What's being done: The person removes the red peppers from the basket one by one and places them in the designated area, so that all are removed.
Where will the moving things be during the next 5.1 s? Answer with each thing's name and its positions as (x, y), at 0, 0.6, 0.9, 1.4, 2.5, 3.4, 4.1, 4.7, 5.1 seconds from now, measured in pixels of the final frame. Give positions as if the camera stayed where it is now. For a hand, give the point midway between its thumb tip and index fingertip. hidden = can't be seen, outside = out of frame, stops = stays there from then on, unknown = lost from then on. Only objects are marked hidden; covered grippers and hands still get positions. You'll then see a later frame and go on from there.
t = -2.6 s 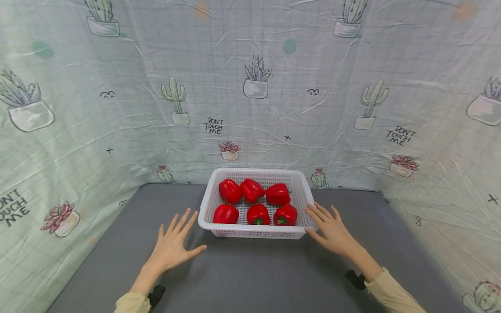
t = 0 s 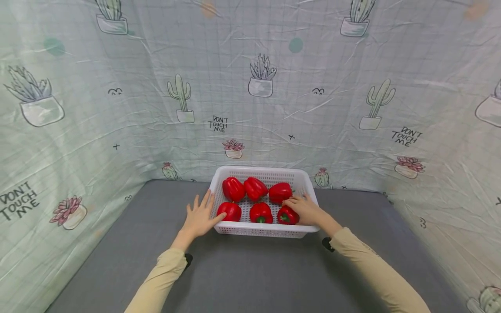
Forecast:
red bell pepper: (287, 215) (286, 212) (286, 209) (290, 202) (311, 199) (327, 189) (330, 184) (327, 190) (327, 192)
right hand: (286, 217) (282, 213) (283, 211) (285, 203) (309, 200) (326, 188) (330, 182) (327, 188) (326, 189)

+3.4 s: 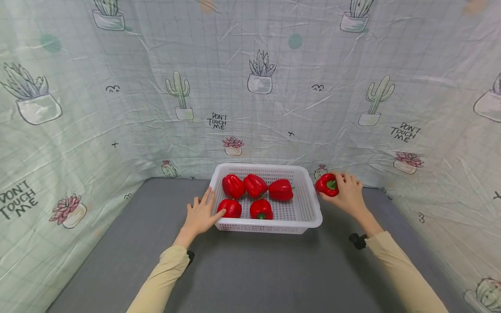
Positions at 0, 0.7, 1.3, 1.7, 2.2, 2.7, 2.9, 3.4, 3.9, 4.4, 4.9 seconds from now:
right hand: (326, 185) (329, 179) (327, 184) (326, 186) (323, 189) (323, 189) (324, 187) (318, 176) (303, 165) (287, 160) (280, 170)

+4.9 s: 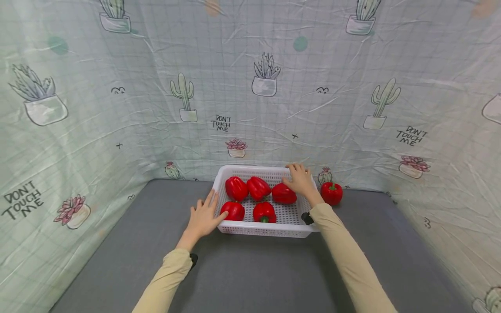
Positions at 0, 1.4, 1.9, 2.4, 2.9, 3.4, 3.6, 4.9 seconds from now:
red bell pepper: (283, 194) (284, 194) (284, 194) (286, 193) (286, 186) (288, 180) (291, 180) (314, 189)
right hand: (283, 173) (287, 190) (287, 191) (286, 188) (284, 185) (285, 179) (288, 177) (311, 188)

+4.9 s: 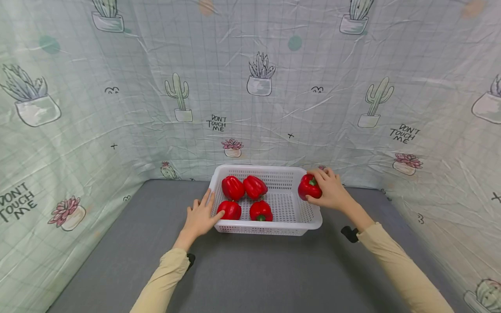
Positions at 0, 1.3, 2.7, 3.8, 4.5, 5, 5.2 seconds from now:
red bell pepper: (309, 188) (340, 192) (350, 194) stops
right hand: (307, 187) (339, 191) (350, 192) (346, 191) (335, 189) (324, 187) (319, 185)

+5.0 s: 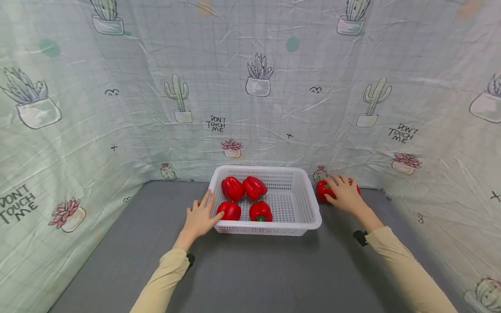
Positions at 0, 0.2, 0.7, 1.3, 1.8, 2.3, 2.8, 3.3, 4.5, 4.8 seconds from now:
red bell pepper: (254, 188) (254, 188) (254, 188) (254, 188) (254, 188) (254, 188) (259, 192) (263, 195) (266, 195) (267, 194)
right hand: (324, 187) (318, 185) (290, 176) (267, 174) (257, 184) (256, 191) (258, 194) (261, 200) stops

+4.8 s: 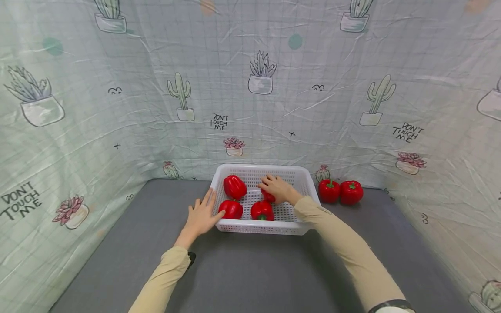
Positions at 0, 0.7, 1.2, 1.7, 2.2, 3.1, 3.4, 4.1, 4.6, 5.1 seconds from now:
red bell pepper: (269, 193) (273, 190) (281, 190) (296, 191) (310, 194) (332, 196) (336, 196) (337, 201) (336, 204) (335, 205)
right hand: (264, 196) (269, 194) (277, 194) (289, 193) (304, 194) (329, 198) (333, 197) (335, 201) stops

